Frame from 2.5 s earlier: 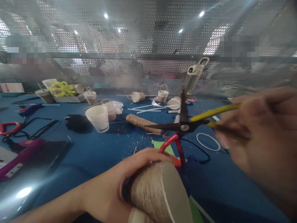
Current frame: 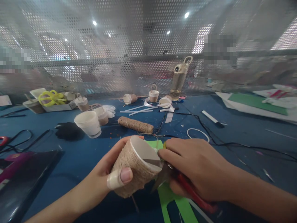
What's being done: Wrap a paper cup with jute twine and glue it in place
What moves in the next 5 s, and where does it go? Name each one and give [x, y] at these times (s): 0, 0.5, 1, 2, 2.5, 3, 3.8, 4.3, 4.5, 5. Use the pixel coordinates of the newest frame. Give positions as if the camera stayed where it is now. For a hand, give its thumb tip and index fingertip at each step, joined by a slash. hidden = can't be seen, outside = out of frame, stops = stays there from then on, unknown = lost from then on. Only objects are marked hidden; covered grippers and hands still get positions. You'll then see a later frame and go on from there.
twine-wrapped paper cup: [136, 165] [135, 163] [135, 163] [134, 162] [134, 162] [134, 160] [135, 160] [134, 160] stops
left hand: [133, 165]/[142, 140] [133, 163]/[141, 140] [134, 165]/[142, 139] [128, 165]/[137, 137] [130, 171]/[136, 137] [131, 171]/[134, 135] [130, 164]/[137, 137] [132, 166]/[137, 136] [131, 164]/[136, 136] [133, 167]/[135, 135]
right hand: [169, 166]/[165, 165] [169, 163]/[169, 166] [167, 164]/[171, 170] [166, 168]/[171, 174] [167, 167]/[175, 179] [164, 171]/[171, 177] [156, 173]/[162, 162] [157, 177]/[164, 165] [156, 179]/[164, 165] [160, 183]/[166, 171]

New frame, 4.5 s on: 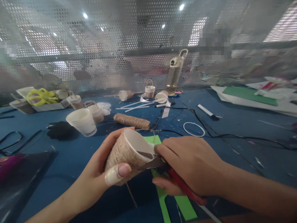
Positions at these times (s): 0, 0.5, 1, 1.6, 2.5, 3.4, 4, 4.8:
red and yellow handled scissors: [164, 163] [164, 165] [164, 166] [165, 166] [165, 168] [164, 169] [163, 164] [162, 162]
left hand: [126, 160]/[130, 131] [127, 163]/[129, 130] [131, 164]/[129, 130] [135, 171]/[130, 129] [140, 176]/[130, 132] [142, 174]/[131, 130] [139, 168]/[128, 129] [136, 161]/[128, 127]
right hand: [151, 174]/[160, 160] [155, 178]/[162, 165] [157, 177]/[162, 165] [153, 175]/[160, 162] [153, 175]/[163, 166] [152, 174]/[162, 169] [151, 169]/[158, 159] [147, 169]/[161, 159]

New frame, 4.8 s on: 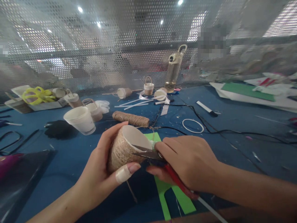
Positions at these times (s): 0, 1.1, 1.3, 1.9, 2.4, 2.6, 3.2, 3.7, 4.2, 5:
twine-wrapped paper cup: [129, 149] [130, 150] [130, 149] [131, 147] [130, 148] [128, 145] [129, 145] [127, 143] [136, 152] [135, 152]
red and yellow handled scissors: [161, 158] [160, 158] [160, 159] [159, 157] [158, 158] [157, 156] [158, 158] [161, 152] [179, 158] [171, 160]
left hand: [136, 158]/[126, 125] [135, 156]/[126, 123] [136, 158]/[126, 124] [136, 155]/[126, 123] [136, 154]/[127, 123] [133, 150]/[125, 122] [133, 151]/[124, 122] [135, 149]/[123, 121] [141, 160]/[135, 133] [137, 158]/[137, 134]
right hand: [146, 166]/[161, 156] [144, 170]/[160, 156] [143, 172]/[160, 157] [140, 174]/[157, 154] [139, 183]/[158, 157] [138, 183]/[157, 155] [139, 187]/[160, 158] [144, 162]/[159, 152] [155, 152]/[154, 158] [158, 152]/[157, 165]

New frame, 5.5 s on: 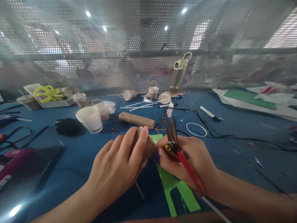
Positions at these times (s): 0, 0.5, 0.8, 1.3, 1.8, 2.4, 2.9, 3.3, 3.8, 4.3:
twine-wrapped paper cup: [143, 146] [145, 146] [146, 146] [147, 147] [147, 148] [148, 149] [146, 148] [149, 151] stops
red and yellow handled scissors: [176, 151] [178, 145] [182, 146] [186, 145] [189, 148] [191, 150] [187, 158] [174, 159] [176, 155] [180, 152]
left hand: [140, 149]/[144, 130] [141, 148]/[145, 128] [144, 150]/[145, 128] [144, 152]/[146, 129] [146, 153]/[147, 129] [149, 155]/[146, 128] [145, 153]/[146, 130] [147, 151]/[151, 135] [148, 151]/[148, 132] [148, 152]/[148, 131]
right hand: [164, 148]/[161, 154] [165, 149]/[161, 150] [166, 149]/[163, 154] [165, 150]/[164, 154] [164, 153]/[165, 156] [167, 153]/[167, 158] [166, 149]/[167, 160] [169, 154]/[169, 162] [167, 151]/[169, 159] [168, 149]/[166, 154]

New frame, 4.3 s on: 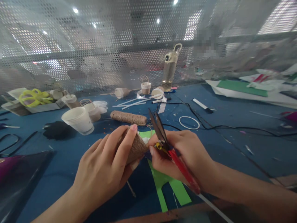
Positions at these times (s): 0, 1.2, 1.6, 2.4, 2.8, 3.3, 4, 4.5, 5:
twine-wrapped paper cup: [135, 146] [134, 148] [134, 148] [133, 150] [134, 149] [132, 153] stops
red and yellow handled scissors: [167, 147] [172, 144] [173, 145] [177, 148] [171, 153] [169, 156] [172, 150] stops
left hand: [134, 149]/[134, 129] [137, 153]/[133, 127] [139, 155]/[132, 127] [144, 151]/[138, 119] [137, 156]/[134, 130] [140, 160]/[134, 129] [136, 156]/[126, 129] stops
right hand: [155, 145]/[153, 150] [152, 147]/[153, 150] [153, 138]/[154, 148] [153, 149]/[152, 159] [153, 148]/[153, 156] [157, 147]/[153, 152] [155, 143]/[152, 147] [153, 144]/[154, 150] [153, 143]/[154, 150]

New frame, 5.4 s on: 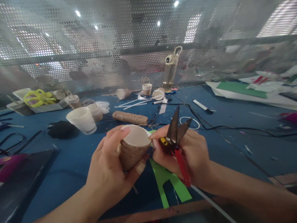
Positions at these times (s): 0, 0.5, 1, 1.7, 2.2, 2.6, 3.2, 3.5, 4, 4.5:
twine-wrapped paper cup: [135, 147] [135, 147] [135, 147] [134, 152] [131, 148] [131, 149] [127, 149] [125, 153] [131, 153] [132, 154]
red and yellow handled scissors: [173, 145] [172, 142] [172, 139] [176, 123] [175, 127] [171, 130] [176, 127] [173, 137] [162, 148] [162, 149]
left hand: [138, 151]/[131, 129] [137, 151]/[132, 133] [138, 152]/[132, 134] [140, 162]/[127, 129] [142, 156]/[123, 123] [140, 152]/[127, 123] [126, 150]/[132, 123] [114, 146]/[132, 125] [121, 143]/[137, 126] [121, 143]/[139, 127]
right hand: [156, 140]/[156, 146] [157, 139]/[156, 145] [156, 139]/[153, 139] [158, 125]/[158, 130] [155, 133]/[159, 137] [153, 137]/[158, 140] [166, 131]/[154, 138] [151, 145]/[153, 145] [157, 144]/[154, 145] [161, 140]/[153, 144]

